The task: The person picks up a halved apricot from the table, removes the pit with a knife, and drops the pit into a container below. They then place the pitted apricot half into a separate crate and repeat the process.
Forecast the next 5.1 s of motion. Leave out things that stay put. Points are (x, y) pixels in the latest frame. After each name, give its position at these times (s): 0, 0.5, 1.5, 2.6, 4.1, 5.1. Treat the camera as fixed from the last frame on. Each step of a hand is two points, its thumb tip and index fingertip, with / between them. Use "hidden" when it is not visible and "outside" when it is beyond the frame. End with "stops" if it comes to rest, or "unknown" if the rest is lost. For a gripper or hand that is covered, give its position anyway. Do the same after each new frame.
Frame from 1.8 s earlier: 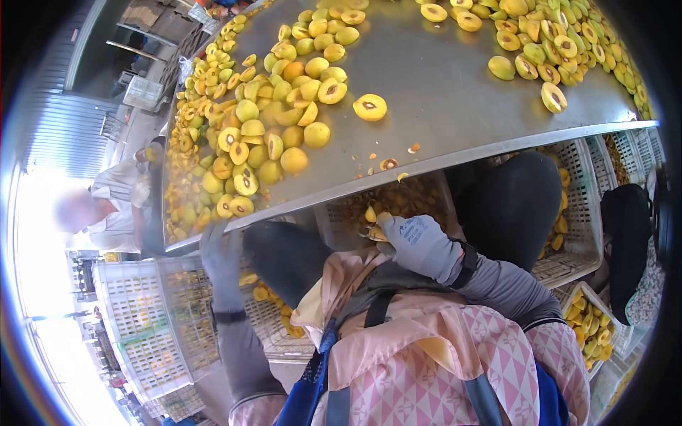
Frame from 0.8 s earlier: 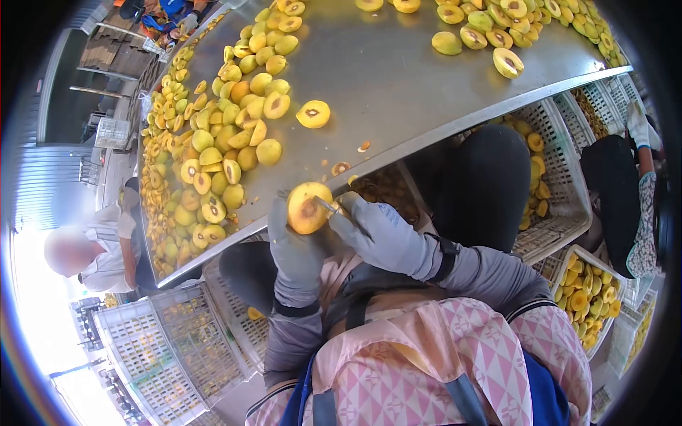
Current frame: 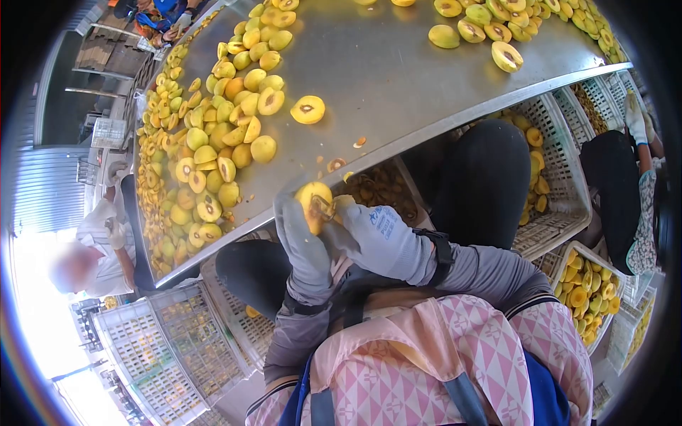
small pitting knife: (330, 213) (346, 182) (331, 213) (337, 222) (321, 232) (327, 215)
yellow apricot half: (315, 206) (326, 194) (317, 204) (313, 216) hidden hidden
yellow apricot half: (228, 194) (228, 194) (228, 194) (228, 194) (224, 195) (309, 210)
left hand: (292, 205)/(303, 190) (335, 218)/(317, 174) (324, 206)/(304, 185) (310, 206)/(317, 197) (230, 204)/(220, 186) (295, 204)/(303, 183)
right hand: (338, 239)/(340, 216) (342, 198)/(341, 189) (334, 234)/(341, 221) (334, 239)/(339, 225) (328, 247)/(334, 228) (334, 234)/(342, 224)

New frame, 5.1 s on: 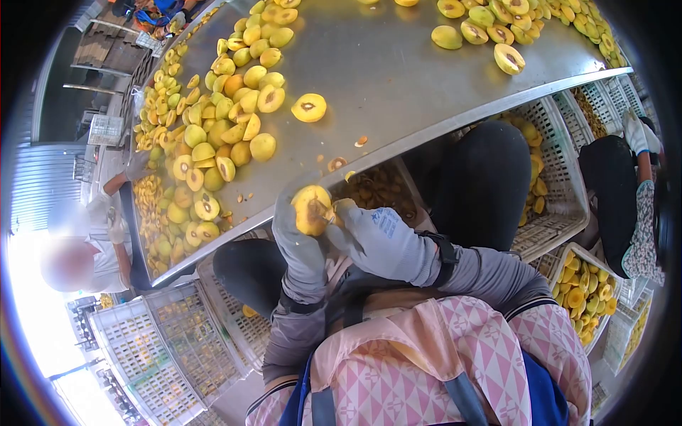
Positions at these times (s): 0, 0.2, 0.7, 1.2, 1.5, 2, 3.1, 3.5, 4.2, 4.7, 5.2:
small pitting knife: (329, 215) (330, 221) (331, 221) (339, 230) (337, 232) (332, 232) (334, 198) (332, 206) (333, 213) (354, 241) (341, 240)
yellow apricot half: (311, 210) (313, 211) (322, 207) (318, 205) (238, 254) hidden hidden hidden hidden hidden hidden
yellow apricot half: (226, 168) (226, 168) (226, 168) (226, 168) (226, 168) (223, 169) (314, 196) (316, 197) (325, 198) (328, 208) hidden
left hand: (297, 203)/(305, 182) (303, 201)/(307, 187) (304, 198)/(312, 190) (329, 206)/(312, 187) (243, 247)/(219, 233) (211, 183)/(204, 159) (310, 195)/(300, 178) (315, 206)/(292, 188) (308, 187)/(319, 181) (313, 198)/(327, 188) (199, 277)/(199, 272)
right hand: (337, 234)/(345, 224) (337, 239)/(342, 229) (340, 242)/(343, 228) (335, 241)/(339, 241) (346, 244)/(356, 232) (347, 244)/(347, 225) (339, 216)/(344, 209) (337, 227)/(344, 218) (342, 228)/(349, 223) (351, 229)/(346, 253) (355, 246)/(347, 230)

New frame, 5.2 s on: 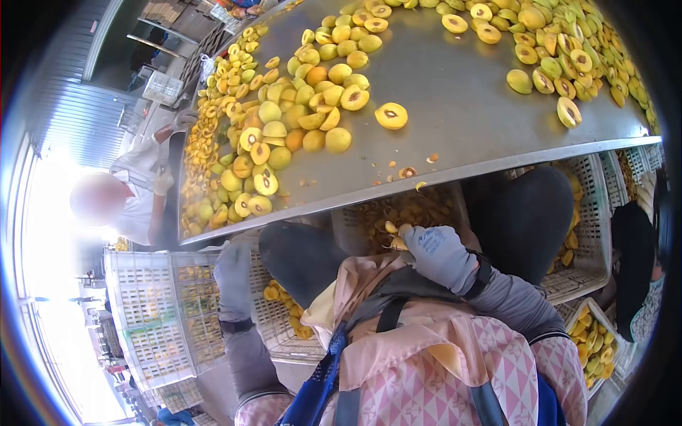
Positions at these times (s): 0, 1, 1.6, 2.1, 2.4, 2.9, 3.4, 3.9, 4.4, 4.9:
small pitting knife: (397, 243) (397, 211) (410, 208) (402, 218) (406, 217) (407, 220) (401, 226) (403, 223) (401, 230) (409, 235)
yellow apricot half: (338, 140) (354, 192) (390, 198) (391, 207) (393, 204) (402, 204) (395, 210) (397, 211) (385, 213) (325, 224)
left hand: (245, 245)/(245, 241) (366, 192)/(354, 176) (393, 198)/(381, 176) (394, 194)/(397, 185) (378, 188)/(384, 186) (391, 182)/(406, 189) (382, 189)/(398, 194) (387, 199)/(397, 195) (370, 195)/(384, 194) (313, 213)/(324, 202)
right hand: (408, 251)/(406, 235) (402, 231)/(407, 219) (412, 231)/(412, 216) (408, 240)/(411, 218) (407, 234)/(413, 229) (407, 230)/(405, 235) (400, 234)/(401, 234) (403, 238)/(407, 231) (404, 240)/(407, 244) (414, 253)/(420, 233)

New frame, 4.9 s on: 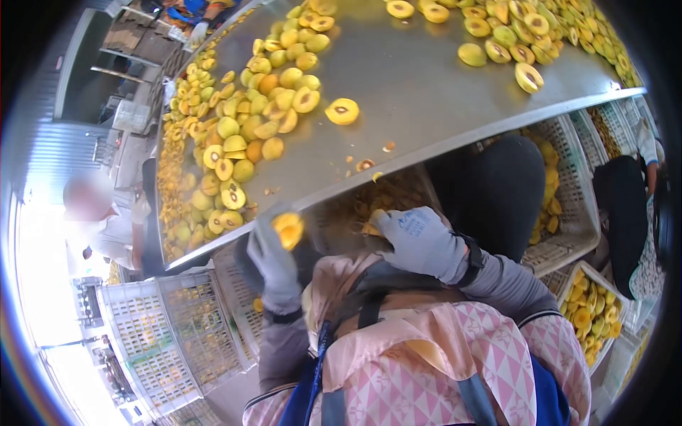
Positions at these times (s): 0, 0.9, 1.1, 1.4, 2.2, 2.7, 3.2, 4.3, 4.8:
small pitting knife: (370, 228) (360, 217) (359, 221) (359, 228) (356, 215) (361, 235) (361, 235) (349, 226) (362, 199)
yellow apricot half: hidden hidden hidden hidden hidden hidden (327, 137) (334, 201) (343, 198)
orange-yellow apricot half: hidden hidden (293, 161) (308, 178) stops
left hand: (270, 221)/(281, 208) (297, 99)/(283, 88) (295, 137)/(286, 120) (268, 148)/(263, 136) (295, 90)/(286, 85) (296, 136)/(298, 133) (312, 148)/(310, 130) (335, 200)/(334, 185) (346, 196)/(331, 178)
right hand: (378, 245)/(381, 224) (371, 229)/(374, 213) (368, 234)/(374, 219) (364, 240)/(371, 223) (361, 228)/(366, 213) (373, 248)/(367, 226) (370, 252)/(371, 226) (352, 241)/(354, 221) (363, 221)/(371, 206)

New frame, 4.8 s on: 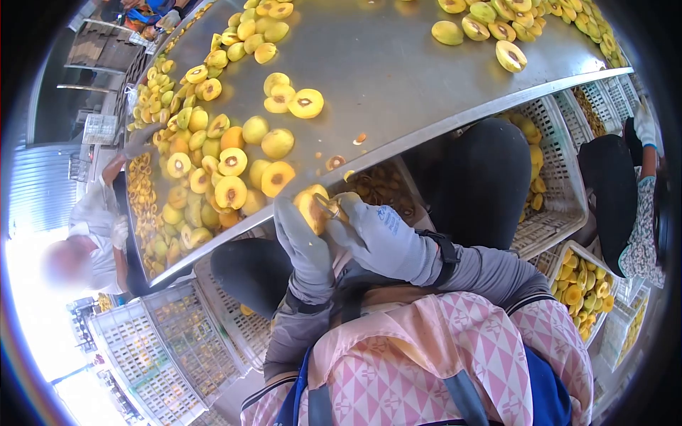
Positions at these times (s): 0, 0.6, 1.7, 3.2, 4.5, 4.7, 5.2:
small pitting knife: (332, 208) (334, 210) (339, 223) (336, 235) (337, 219) (337, 221) (340, 216)
yellow apricot half: (312, 208) (319, 206) (328, 206) hidden hidden hidden hidden
orange-yellow apricot half: (278, 178) (278, 178) (278, 178) (278, 178) (321, 201) (322, 205) (330, 198)
left hand: (314, 205)/(296, 187) (322, 204)/(304, 190) (306, 192)/(330, 186) (240, 229)/(225, 213) (319, 210)/(303, 189) (314, 208)/(302, 187) (315, 197)/(317, 189)
right hand: (337, 232)/(343, 215) (339, 234)/(347, 219) (345, 249)/(338, 232) (356, 246)/(351, 227) (345, 238)/(344, 220) (345, 239)/(345, 219) (340, 223)/(341, 229)

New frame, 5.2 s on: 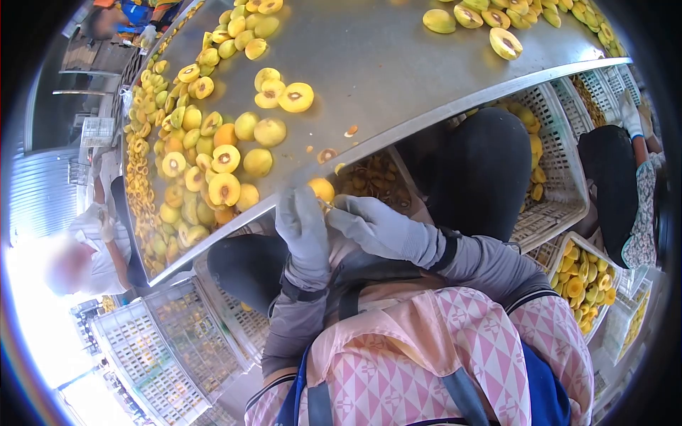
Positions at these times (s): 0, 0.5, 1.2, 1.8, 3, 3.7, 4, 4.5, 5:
small pitting knife: (330, 210) (331, 230) (315, 220) (318, 199) (332, 226) (328, 232) (330, 229) (321, 216) (314, 191)
orange-yellow apricot half: (320, 192) (229, 264) hidden hidden hidden hidden hidden hidden hidden
yellow apricot half: (224, 190) (224, 190) (226, 188) (295, 194) (314, 197) (231, 262) hidden hidden hidden
yellow apricot half: (225, 159) (225, 159) (225, 159) (225, 159) (225, 159) (225, 159) (225, 159) (232, 158) (295, 187)
left hand: (303, 192)/(306, 183) (211, 256)/(218, 242) (233, 190)/(217, 176) (297, 190)/(273, 172) (314, 190)/(296, 165) (235, 249)/(217, 238) (188, 270)/(186, 266) (235, 167)/(218, 152) (284, 186)/(286, 166)
right hand: (330, 218)/(332, 223) (339, 243)/(342, 231) (325, 235)/(332, 219) (322, 218)/(329, 210) (328, 218)/(326, 233) (335, 243)/(325, 221) (349, 234)/(333, 212) (333, 232)/(335, 212) (323, 212)/(327, 197)

